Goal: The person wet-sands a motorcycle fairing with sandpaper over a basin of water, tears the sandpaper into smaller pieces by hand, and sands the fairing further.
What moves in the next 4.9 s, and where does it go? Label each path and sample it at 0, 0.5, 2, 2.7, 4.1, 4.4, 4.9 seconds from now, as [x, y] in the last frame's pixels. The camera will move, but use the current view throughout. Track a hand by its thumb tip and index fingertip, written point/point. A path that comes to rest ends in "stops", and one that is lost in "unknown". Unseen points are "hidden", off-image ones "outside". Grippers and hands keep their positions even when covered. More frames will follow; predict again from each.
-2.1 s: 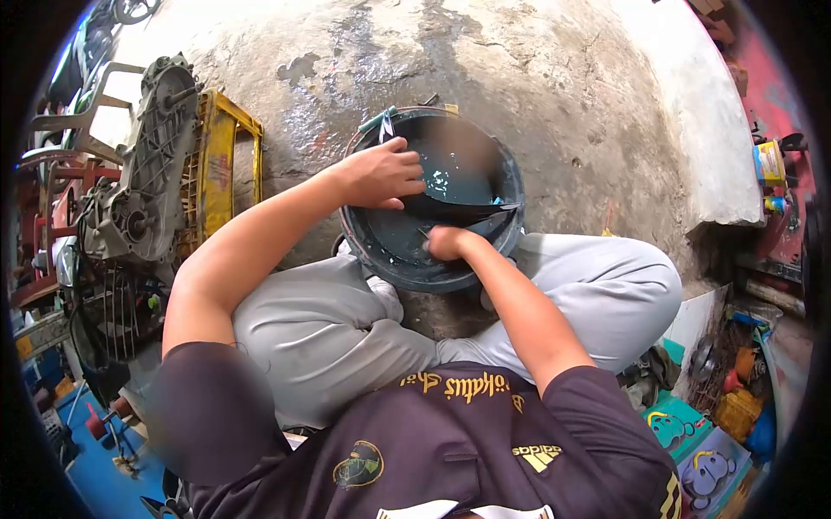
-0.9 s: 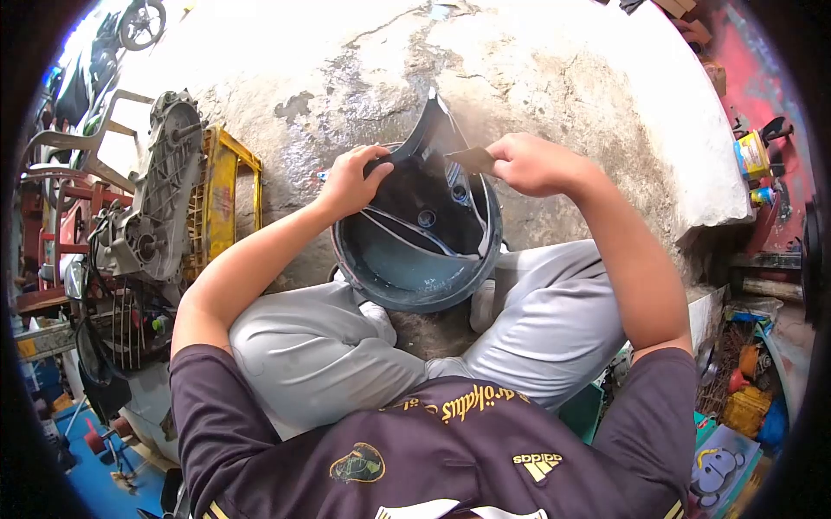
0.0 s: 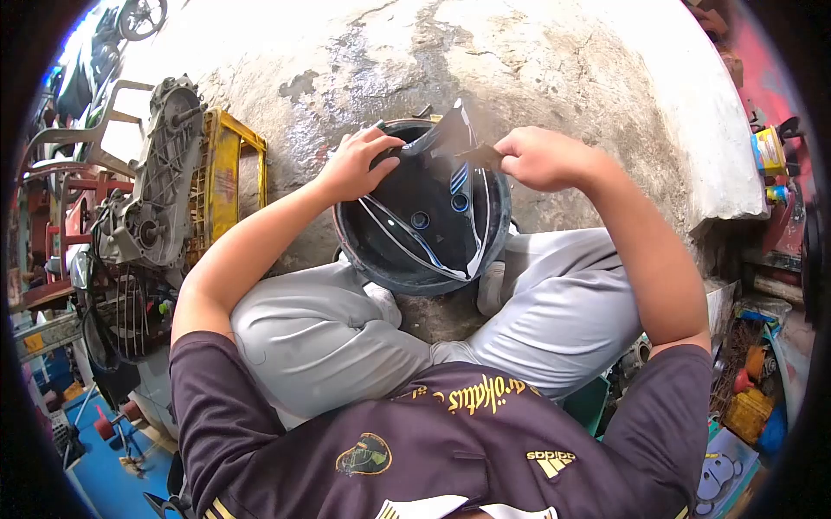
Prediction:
yellow-backed sandpaper sheet: [482, 157] hidden [418, 157] [426, 159] [445, 161] [442, 173] [460, 143]
left hand: [394, 164]/[398, 145] [405, 214]/[425, 170] [406, 228]/[418, 196] [402, 228]/[418, 185] [404, 221]/[415, 180] [404, 223]/[415, 179] [398, 231]/[413, 183]
right hand: [506, 165]/[505, 171] [497, 130]/[472, 108] [431, 168]/[409, 149] [441, 171]/[414, 149] [460, 163]/[439, 149] [456, 175]/[436, 161] [481, 152]/[465, 137]

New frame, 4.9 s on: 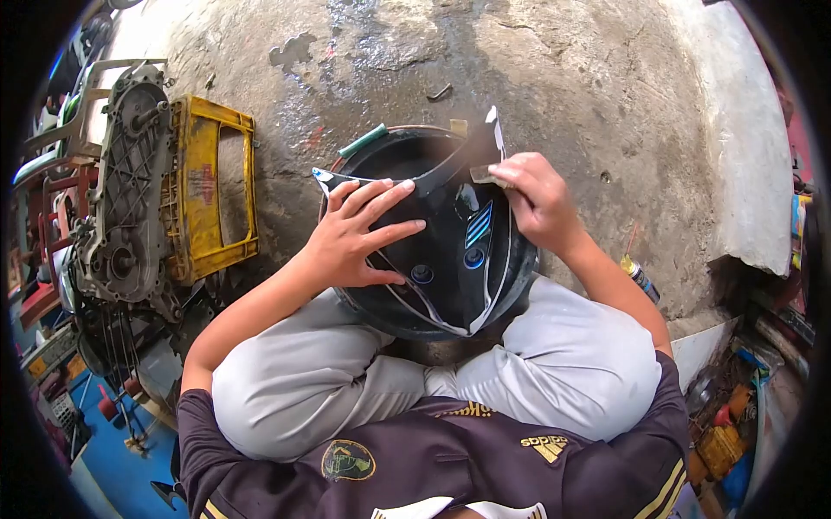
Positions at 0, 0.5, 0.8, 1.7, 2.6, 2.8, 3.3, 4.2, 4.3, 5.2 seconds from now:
yellow-backed sandpaper sheet: [488, 174] [526, 159] [574, 177] [753, 338] [583, 348] [560, 350] [524, 384] [611, 301] [643, 270] [567, 279]
left hand: [397, 279]/[419, 227] [376, 262]/[400, 209] [386, 283]/[398, 196] [626, 418]/[599, 290] [586, 422]/[538, 367] [565, 430]/[517, 371] [549, 400]/[494, 357] [477, 373]/[484, 337] [415, 341]/[430, 311] [544, 331]/[532, 245]
right hand: [513, 189]/[496, 170] [532, 156]/[527, 143] [577, 188]/[567, 159] [682, 407]/[762, 370] [592, 388]/[582, 327] [580, 396]/[565, 338] [545, 403]/[536, 338] [727, 257]/[705, 216] [774, 217]/[750, 178] [636, 278]/[610, 236]

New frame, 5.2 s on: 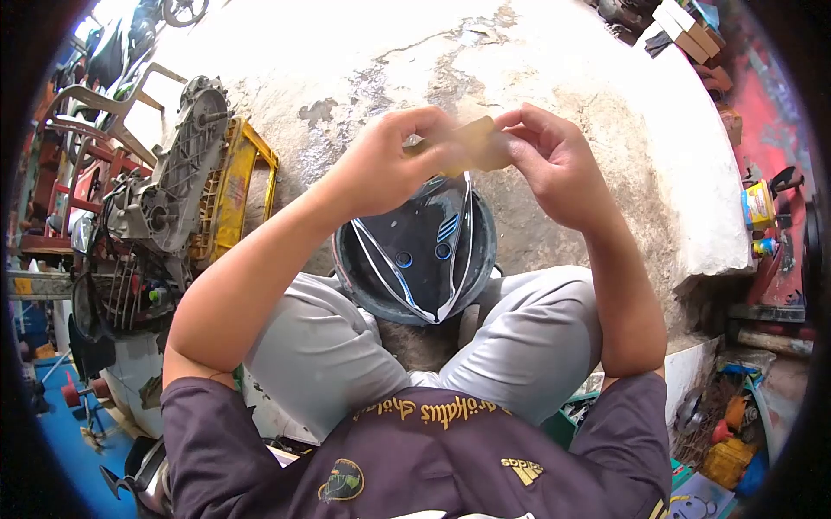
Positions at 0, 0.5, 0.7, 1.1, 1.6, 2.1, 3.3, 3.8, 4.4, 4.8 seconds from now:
yellow-backed sandpaper sheet: [473, 147] [469, 171] [477, 154] [460, 127] [490, 169] [475, 183] [481, 177] [474, 199] [475, 174] [471, 194]
left hand: [463, 153]/[460, 145] [466, 160]/[458, 154] [455, 165]/[457, 149] [430, 164]/[451, 155] [468, 184]/[472, 170] [450, 168]/[456, 155] [463, 153]/[464, 154] [474, 165]/[469, 162] [472, 154]/[465, 144] [476, 177]/[467, 170]
right hand: [501, 142]/[486, 131] [490, 150]/[481, 144] [487, 152]/[484, 138] [501, 158]/[517, 141] [506, 174]/[509, 163] [486, 170]/[483, 157] [497, 157]/[492, 147] [502, 165]/[498, 155] [499, 159]/[487, 155] [492, 174]/[485, 170]

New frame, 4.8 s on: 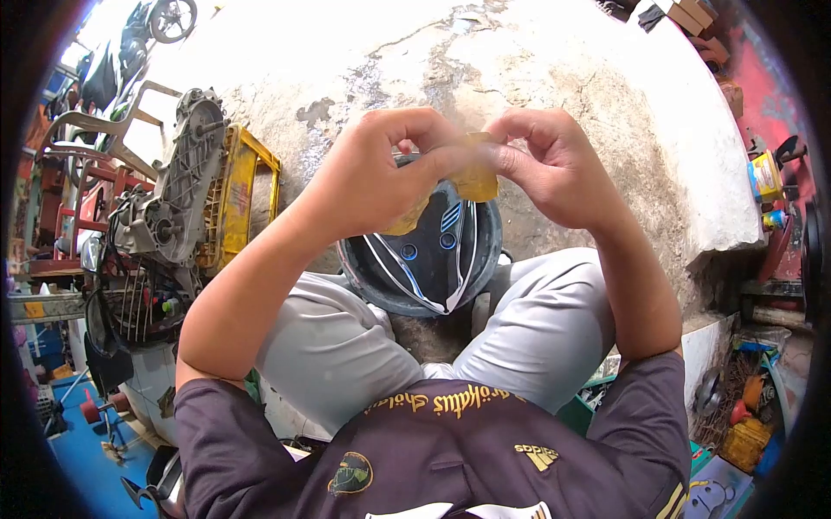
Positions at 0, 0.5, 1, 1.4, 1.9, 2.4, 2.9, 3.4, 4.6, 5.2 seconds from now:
yellow-backed sandpaper sheet: [462, 179] [465, 179] [469, 151] [469, 161] [464, 191] [473, 177] [475, 157] [459, 181] [456, 168] [451, 146]
small yellow sandpaper scrap: hidden hidden hidden hidden hidden hidden hidden hidden [496, 126] [499, 108]
left hand: [465, 161]/[456, 155] [460, 137]/[459, 141] [452, 127]/[450, 129] [459, 159]/[455, 142] [464, 175]/[458, 170] [467, 156]/[472, 151] [459, 141]/[456, 137] [449, 179]/[444, 171] [462, 158]/[465, 157] [454, 137]/[461, 134]
right hand: [481, 157]/[475, 154] [484, 132]/[471, 132] [479, 124]/[475, 126] [487, 146]/[481, 146] [502, 182]/[485, 174] [494, 154]/[481, 150] [488, 143]/[476, 148] [476, 177]/[470, 174] [486, 145]/[479, 159] [488, 129]/[477, 141]

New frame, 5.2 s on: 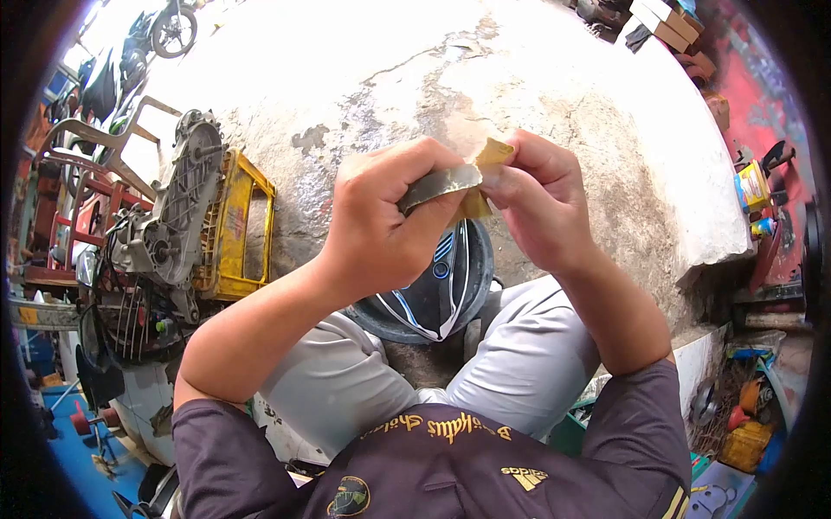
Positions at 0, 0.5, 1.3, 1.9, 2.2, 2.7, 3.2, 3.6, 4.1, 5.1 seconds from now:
yellow-backed sandpaper sheet: [448, 189] [420, 164] [427, 187] [462, 227] [475, 231] [476, 230] [454, 241] [455, 225] [454, 202] [452, 215]
small yellow sandpaper scrap: [493, 153] [543, 113] [508, 161] hidden hidden hidden hidden hidden hidden hidden
left hand: [451, 180]/[458, 177] [417, 145]/[416, 151] [431, 162]/[433, 163] [466, 209]/[458, 214] [480, 211]/[473, 210] [476, 205]/[470, 209] [450, 217]/[444, 218] [449, 190]/[446, 189] [440, 172]/[438, 168] [451, 179]/[451, 180]
right hand: [483, 174]/[473, 184] [521, 136]/[501, 124] [508, 176]/[503, 168] [538, 193]/[527, 185] [505, 199]/[498, 193] [499, 211]/[499, 212] [473, 215]/[471, 217] [471, 188]/[461, 194] [478, 181]/[475, 181] [466, 179]/[456, 185]

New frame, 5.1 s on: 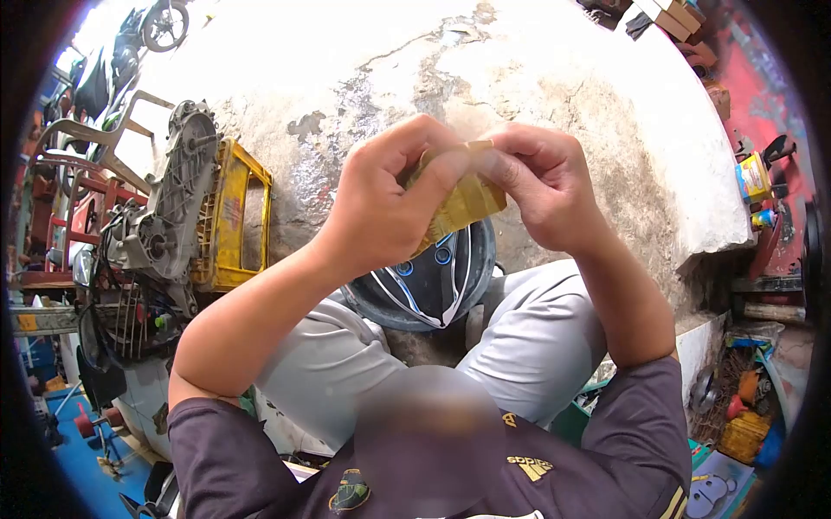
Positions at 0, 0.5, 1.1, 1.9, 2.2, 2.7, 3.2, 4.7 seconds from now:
yellow-backed sandpaper sheet: [460, 199] [450, 198] [436, 217] [452, 203] [460, 196] [462, 185] [443, 195] [433, 171]
left hand: [459, 161]/[459, 162] [458, 179]/[451, 170] [453, 186]/[448, 189] [465, 164]/[464, 166] [464, 153]/[463, 155] [465, 144]/[458, 146] [466, 200]/[459, 193] [464, 187]/[455, 172]
right hand: [475, 161]/[463, 168] [479, 171]/[479, 177] [473, 184]/[472, 195] [481, 161]/[467, 169] [485, 152]/[469, 157] [487, 141]/[473, 151] [480, 190]/[472, 193] [486, 198]/[466, 177]

